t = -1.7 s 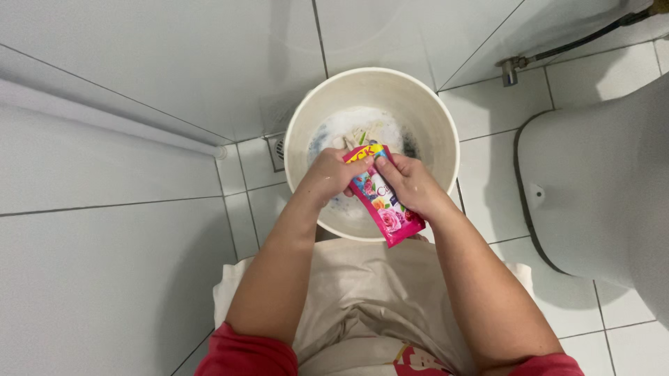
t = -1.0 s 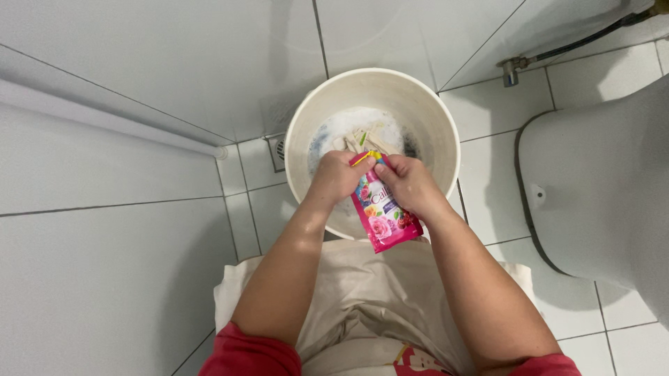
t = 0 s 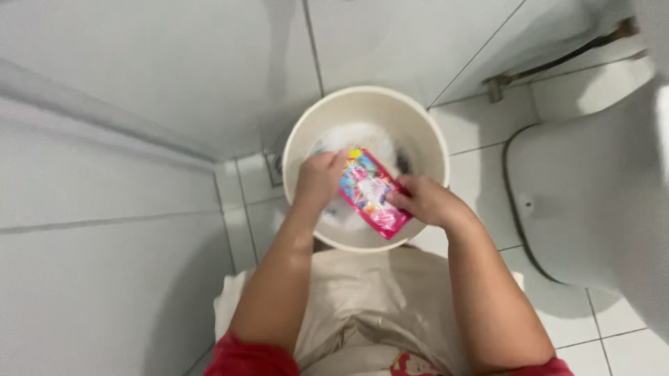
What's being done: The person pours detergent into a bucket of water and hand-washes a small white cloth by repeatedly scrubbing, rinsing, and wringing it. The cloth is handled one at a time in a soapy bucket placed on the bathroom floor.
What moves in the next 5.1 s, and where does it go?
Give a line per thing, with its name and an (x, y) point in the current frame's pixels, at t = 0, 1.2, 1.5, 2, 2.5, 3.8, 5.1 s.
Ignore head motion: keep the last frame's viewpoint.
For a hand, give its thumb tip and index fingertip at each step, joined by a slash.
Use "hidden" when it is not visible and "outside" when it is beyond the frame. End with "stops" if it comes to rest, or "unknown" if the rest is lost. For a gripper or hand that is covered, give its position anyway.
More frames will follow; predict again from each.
small white cloth with fruit print: (355, 160) (355, 160) (355, 160) (355, 160) (365, 180) (361, 175) (351, 172)
left hand: (345, 156)/(340, 166) (354, 178)/(349, 177) (381, 130)/(380, 127) (351, 178)/(337, 154) (354, 196)/(351, 196) (374, 157)/(370, 161) (381, 174)/(370, 158)
right hand: (385, 197)/(391, 199) outside (415, 170)/(413, 160) (427, 171)/(424, 157) (407, 179)/(405, 164) (376, 152)/(387, 141) (377, 167)/(381, 163)

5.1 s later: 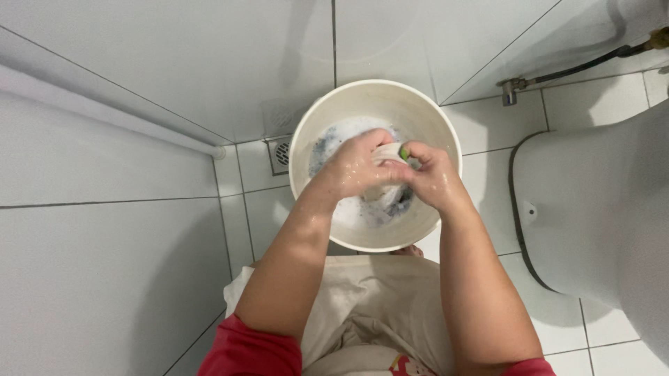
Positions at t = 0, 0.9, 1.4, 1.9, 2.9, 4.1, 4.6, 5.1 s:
small white cloth with fruit print: (389, 165) (397, 175) (403, 163) (389, 152) (391, 160) (392, 128) (384, 164) (393, 150)
left hand: (401, 168)/(390, 150) (389, 146)/(399, 158) (412, 154)/(406, 155) (360, 116)/(371, 124) (400, 156)/(400, 154) (396, 135)/(401, 124) (374, 134)/(383, 145) (408, 151)/(401, 157)
right hand: (395, 160)/(399, 156) (417, 145)/(406, 162) (406, 148)/(409, 142) (399, 175)/(409, 154) (409, 144)/(416, 126) (425, 139)/(410, 131) (388, 151)/(392, 155) (396, 154)/(408, 128)

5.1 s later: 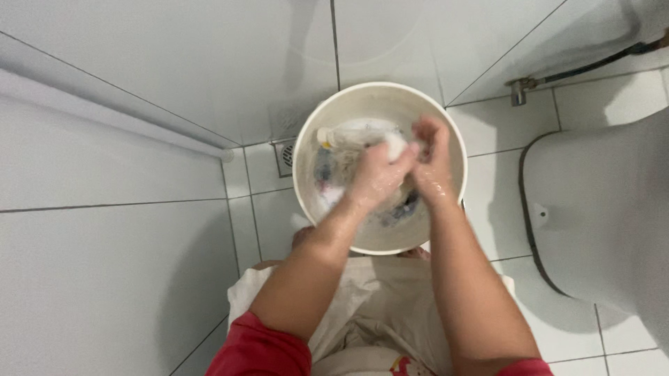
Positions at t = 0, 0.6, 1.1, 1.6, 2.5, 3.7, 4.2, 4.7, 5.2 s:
small white cloth with fruit print: (392, 151) (389, 167) (408, 164) (402, 169) (403, 173) (404, 175) (402, 155) (376, 167) (404, 175)
left hand: (410, 151)/(404, 157) (376, 135)/(390, 142) (396, 133)/(405, 146) (394, 140)/(392, 134) (394, 128)/(404, 139) (407, 146)/(408, 154) (411, 164)/(407, 143) (376, 131)/(395, 144) (411, 137)/(416, 150)
right hand: (399, 155)/(412, 128) (411, 149)/(414, 155) (418, 135)/(426, 125) (418, 146)/(437, 121) (401, 140)/(407, 129) (416, 149)/(411, 160) (412, 143)/(415, 138) (398, 153)/(403, 154) (419, 136)/(424, 122)

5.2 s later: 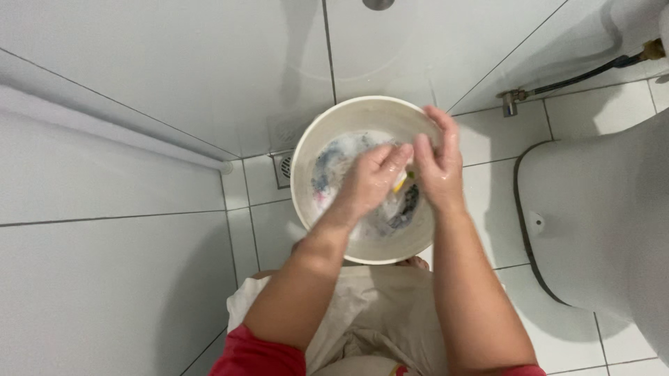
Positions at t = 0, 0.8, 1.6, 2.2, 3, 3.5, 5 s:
small white cloth with fruit print: (397, 186) (390, 178) (389, 179) (375, 169) (367, 139) (396, 164) (391, 164)
left hand: (403, 149)/(409, 162) (368, 140)/(379, 146) (393, 154)/(400, 159) (373, 150)/(387, 147) (377, 145)/(356, 97) (390, 171)/(383, 155) (405, 166)/(398, 155)
right hand: (411, 148)/(416, 134) (383, 164)/(392, 163) (416, 143)/(427, 130) (391, 157)/(394, 159) (404, 161)/(399, 159) (396, 156)/(395, 169) (396, 161)/(396, 148)

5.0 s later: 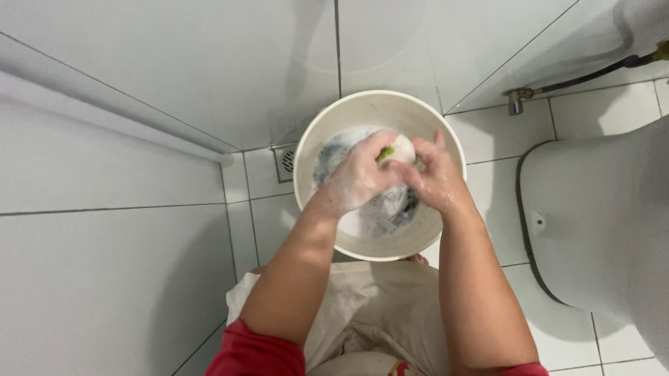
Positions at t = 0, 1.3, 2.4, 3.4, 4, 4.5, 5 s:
small white cloth with fruit print: (396, 162) (405, 173) (389, 177) (420, 155) (403, 174) (405, 175) (383, 148)
left hand: (410, 165)/(404, 153) (403, 140)/(404, 145) (385, 147)/(395, 155) (400, 163)/(400, 162) (388, 143)/(404, 161) (415, 193)/(407, 179) (357, 124)/(363, 119)
right hand: (401, 159)/(401, 146) (407, 141)/(412, 133) (411, 153)/(410, 152) (444, 147)/(450, 135) (398, 159)/(402, 168) (429, 137)/(440, 123) (421, 155)/(424, 138)

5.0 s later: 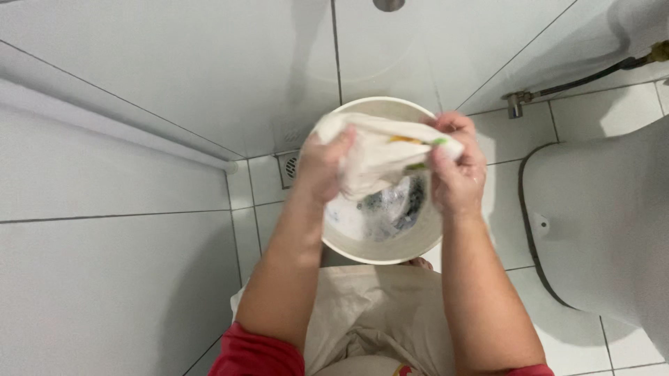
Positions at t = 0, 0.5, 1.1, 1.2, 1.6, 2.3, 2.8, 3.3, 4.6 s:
small white cloth with fruit print: (383, 153) (392, 178) (407, 167) (405, 151) (361, 147) (384, 166) (377, 150) (386, 179) (393, 176)
left hand: (357, 130)/(363, 125) (406, 158)/(402, 148) (408, 179)/(411, 169) (404, 166)/(411, 151) (349, 131)/(354, 114) (395, 161)/(396, 148) (352, 131)/(356, 122) (400, 158)/(401, 152) (390, 147)/(401, 154)
right hand: (419, 159)/(423, 142) (401, 165)/(406, 163) (440, 133)/(440, 120) (423, 139)/(429, 114) (398, 172)/(407, 166) (401, 159)/(408, 158) (421, 161)/(420, 159) (404, 164)/(404, 172) (402, 154)/(404, 158)

